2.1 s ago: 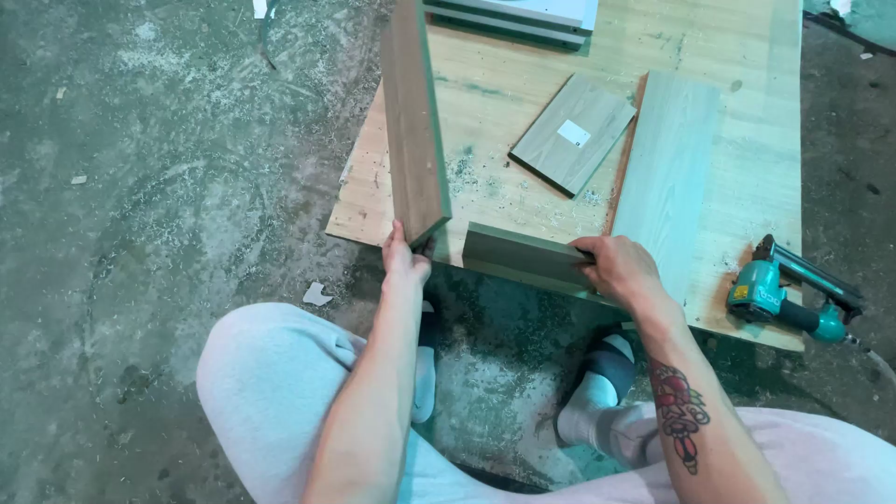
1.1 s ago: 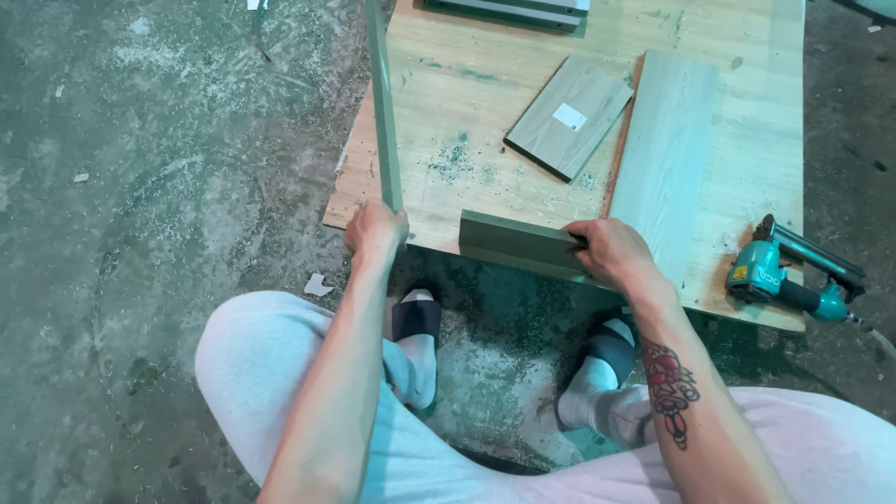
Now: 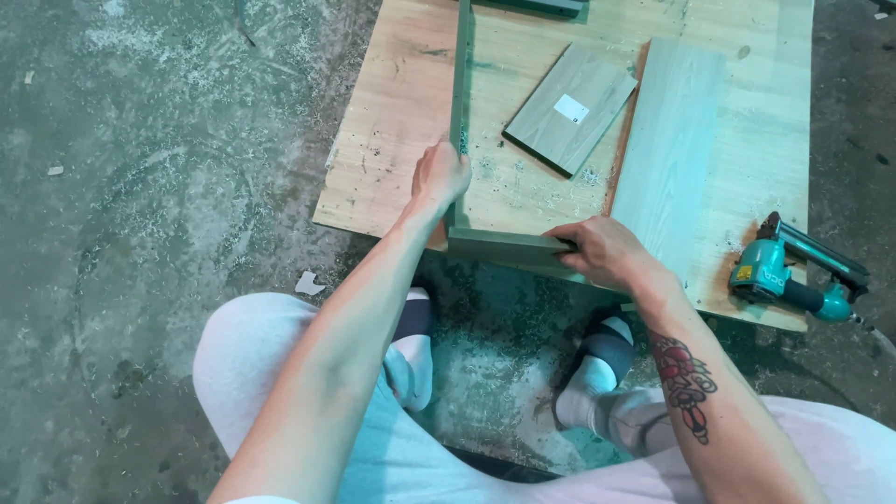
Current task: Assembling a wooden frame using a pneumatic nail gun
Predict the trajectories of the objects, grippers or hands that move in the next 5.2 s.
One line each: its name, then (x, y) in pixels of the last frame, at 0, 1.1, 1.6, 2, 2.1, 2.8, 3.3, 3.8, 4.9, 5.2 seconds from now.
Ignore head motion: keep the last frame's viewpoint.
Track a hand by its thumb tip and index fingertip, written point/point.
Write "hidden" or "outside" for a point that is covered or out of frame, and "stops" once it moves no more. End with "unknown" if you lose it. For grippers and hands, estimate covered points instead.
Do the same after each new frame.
long wooden board: (461, 91) (469, 85) (467, 87) (467, 87) (470, 87) (469, 87) (469, 87) (464, 91) (479, 109) (480, 108)
short wooden board: (518, 249) (516, 240) (516, 243) (514, 243) (513, 244) (513, 241) (515, 243) (513, 243) (550, 239) (551, 232)
left hand: (462, 159)/(452, 158) (470, 160)/(451, 146) (466, 165)/(451, 147) (465, 173)/(449, 146) (465, 173)/(450, 146) (477, 172)/(450, 173) (472, 181)/(448, 181) (468, 185)/(456, 192) (464, 257)/(463, 213) (464, 248)/(463, 210)
right hand: (560, 260)/(547, 242) (553, 250)/(554, 242) (560, 253)/(558, 245) (556, 251)/(552, 242) (555, 251)/(551, 242) (558, 254)/(546, 234) (551, 250)/(545, 240) (548, 248)/(544, 239) (497, 235)/(495, 200) (492, 234)/(490, 186)

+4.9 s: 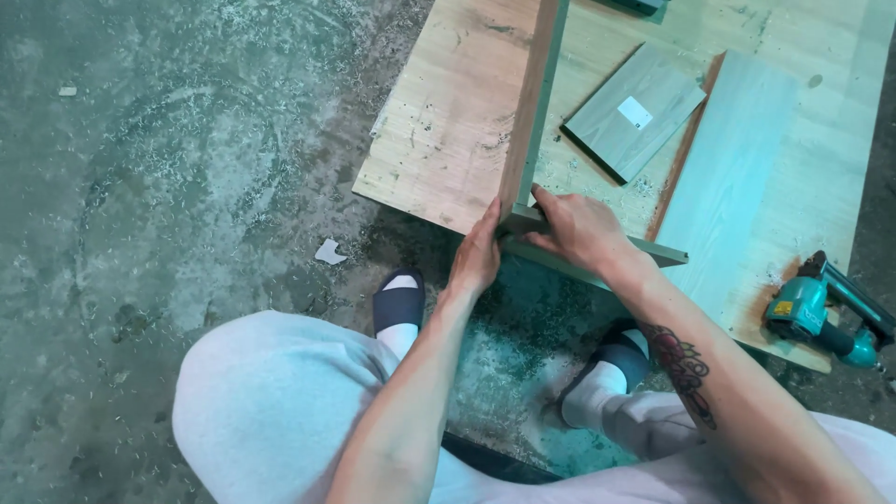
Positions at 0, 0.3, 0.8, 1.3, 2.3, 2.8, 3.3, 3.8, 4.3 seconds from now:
long wooden board: (535, 91) (536, 90) (534, 88) (535, 85) (538, 72) (542, 74) (544, 58) (529, 70) (515, 72)
left hand: (490, 245)/(497, 199) (492, 236)/(498, 196) (492, 232)/(497, 202) (493, 235)/(499, 207) (494, 243)/(500, 206) (459, 200)/(544, 141) (511, 208)/(522, 191) (520, 231)/(520, 205) (527, 209)/(518, 208)
right hand: (536, 231)/(539, 193) (531, 230)/(537, 178) (532, 220)/(542, 155) (519, 223)/(513, 160) (524, 222)/(519, 163) (526, 240)/(536, 163) (558, 245)/(546, 222) (564, 237)/(543, 221) (564, 254)/(548, 235)

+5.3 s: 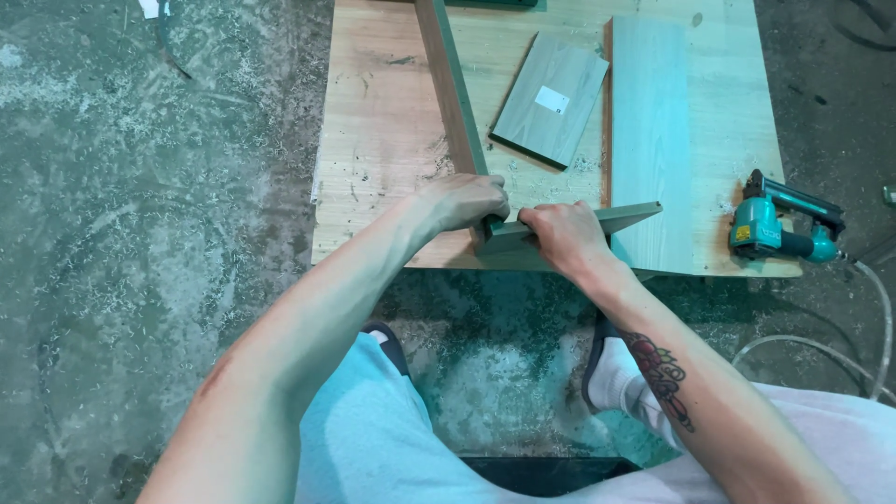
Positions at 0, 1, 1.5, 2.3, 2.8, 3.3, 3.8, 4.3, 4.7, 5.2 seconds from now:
left hand: (505, 220)/(501, 208) (487, 241)/(494, 213) (475, 232)/(482, 196) (479, 245)/(483, 207) (482, 226)/(482, 205) (476, 231)/(485, 208) (488, 219)/(487, 205) (484, 218)/(489, 203) (488, 214)/(486, 202) (479, 247)/(497, 193)
right hand: (547, 229)/(526, 228) (521, 241)/(522, 221) (514, 242)/(516, 225) (509, 240)/(513, 227) (509, 246)/(508, 233) (509, 244)/(510, 233) (506, 246)/(506, 229) (508, 244)/(504, 222) (507, 243)/(502, 223) (515, 241)/(507, 210)

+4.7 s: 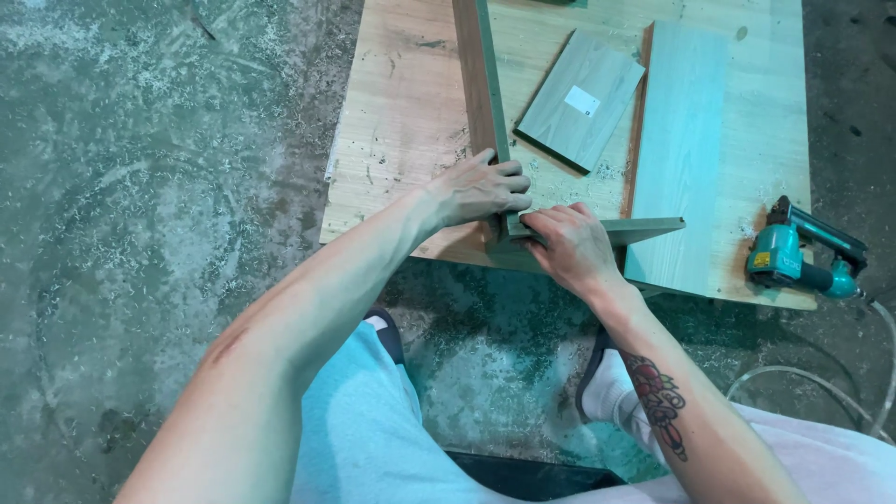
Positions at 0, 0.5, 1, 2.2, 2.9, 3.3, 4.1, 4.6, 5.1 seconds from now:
long wooden board: (482, 87) (487, 88) (495, 89) (501, 93) (500, 82) (497, 80) (534, 67) stops
short wooden board: (591, 234) (590, 233) (593, 237) (596, 237) (589, 247) (589, 244) (621, 232) stops
long wooden board: (680, 144) (680, 144) (680, 144) (680, 144) (687, 165) (708, 179) (755, 111) (701, 117) (681, 107)
left hand: (510, 213)/(510, 201) (498, 246)/(522, 193) (515, 241)/(527, 194) (517, 247)/(526, 207) (521, 256)/(535, 224) (534, 259)/(535, 221) (731, 107)/(791, 68) (748, 147)/(751, 159) (603, 136)/(546, 69)
right hand: (527, 244)/(525, 224) (536, 244)/(531, 211) (617, 239)/(660, 171) (709, 223)/(728, 233) (672, 279)/(724, 252) (681, 279)/(760, 256) (795, 195)/(812, 124) (762, 217)/(793, 213) (712, 197)/(724, 206)

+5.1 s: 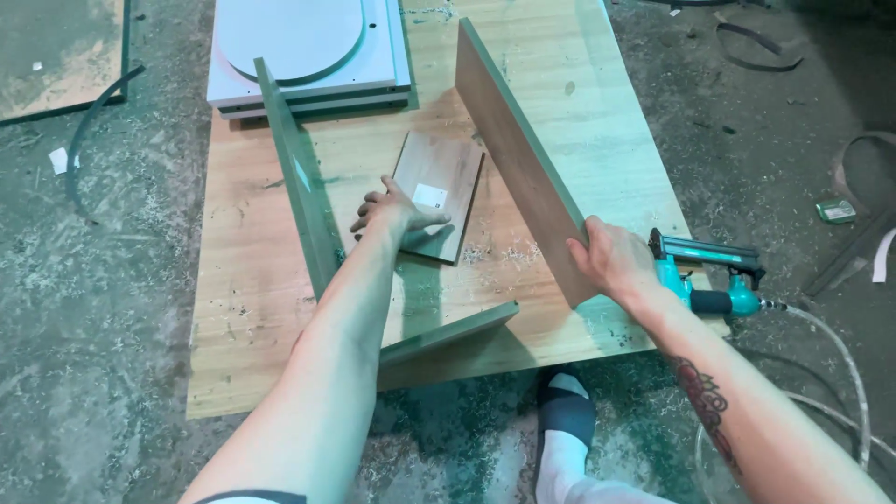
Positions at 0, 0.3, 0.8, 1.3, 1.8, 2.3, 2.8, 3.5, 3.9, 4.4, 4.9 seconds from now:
long wooden board: (521, 161) (522, 156) (527, 156) (524, 158) (514, 143) (503, 147) (502, 154) (514, 158) (513, 159) (510, 166) (502, 168)
short wooden board with white label: (431, 196) (436, 198) (446, 203) (456, 191) (190, 112) (249, 328) (233, 345) stops
left hand: (453, 219)/(382, 175) (453, 232)/(417, 170) (487, 237)/(418, 182) (451, 187)/(431, 175) (122, 76)/(88, 67) (234, 336)/(227, 359) (369, 303)/(351, 271) (394, 380)/(376, 329) (382, 377)/(381, 363) (377, 385)/(375, 371) (374, 390)/(364, 381)
right hand: (574, 243)/(594, 243) (574, 237)/(588, 235) (572, 240)/(585, 236) (567, 239)/(581, 235) (553, 199)/(566, 187) (544, 209)/(560, 202) (534, 212)/(546, 201) (553, 217)/(561, 172) (557, 216)/(567, 171) (556, 218)/(565, 173) (549, 222)/(557, 174)

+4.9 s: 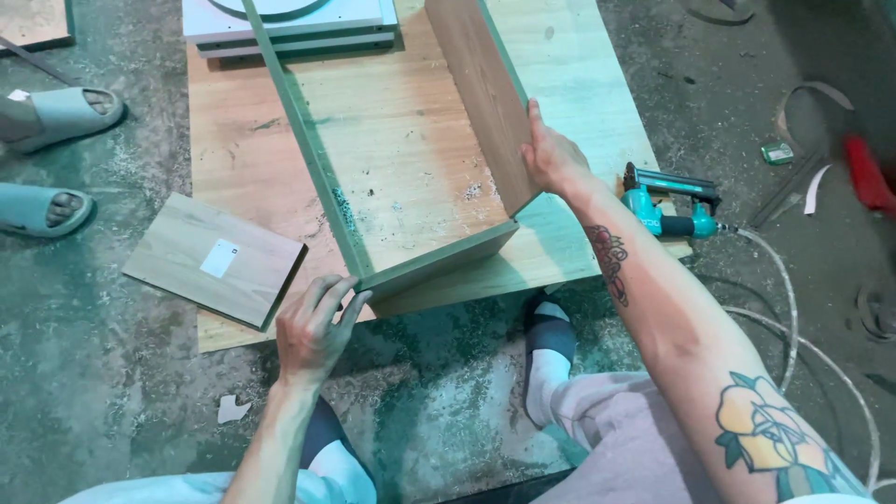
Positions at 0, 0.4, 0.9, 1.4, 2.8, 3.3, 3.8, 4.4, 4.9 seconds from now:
long wooden board: (307, 140) (307, 140) (307, 140) (307, 140) (307, 140) (307, 140) (307, 140) (321, 117) (311, 120)
short wooden board: (437, 262) (437, 262) (437, 262) (442, 257) (453, 249) (453, 249) (453, 249) (439, 249) (437, 265)
long wooden board: (484, 95) (484, 95) (484, 100) (465, 107) (447, 108) (454, 115) (454, 115) (460, 107) (462, 113)
left hand: (364, 289)/(355, 278) (361, 287)/(350, 275) (361, 291)/(353, 281) (369, 288)/(361, 280) (335, 257)/(322, 244) (464, 219)/(457, 172) (487, 244)/(464, 189) (362, 210)/(328, 182) (356, 240)/(332, 214)
right hand: (528, 149)/(536, 103) (525, 151)/(534, 106) (522, 156)/(530, 107) (484, 175)/(496, 148) (479, 201)/(497, 163) (522, 182)/(532, 142) (603, 256)/(597, 234) (496, 202)/(500, 217) (497, 217)/(502, 233)

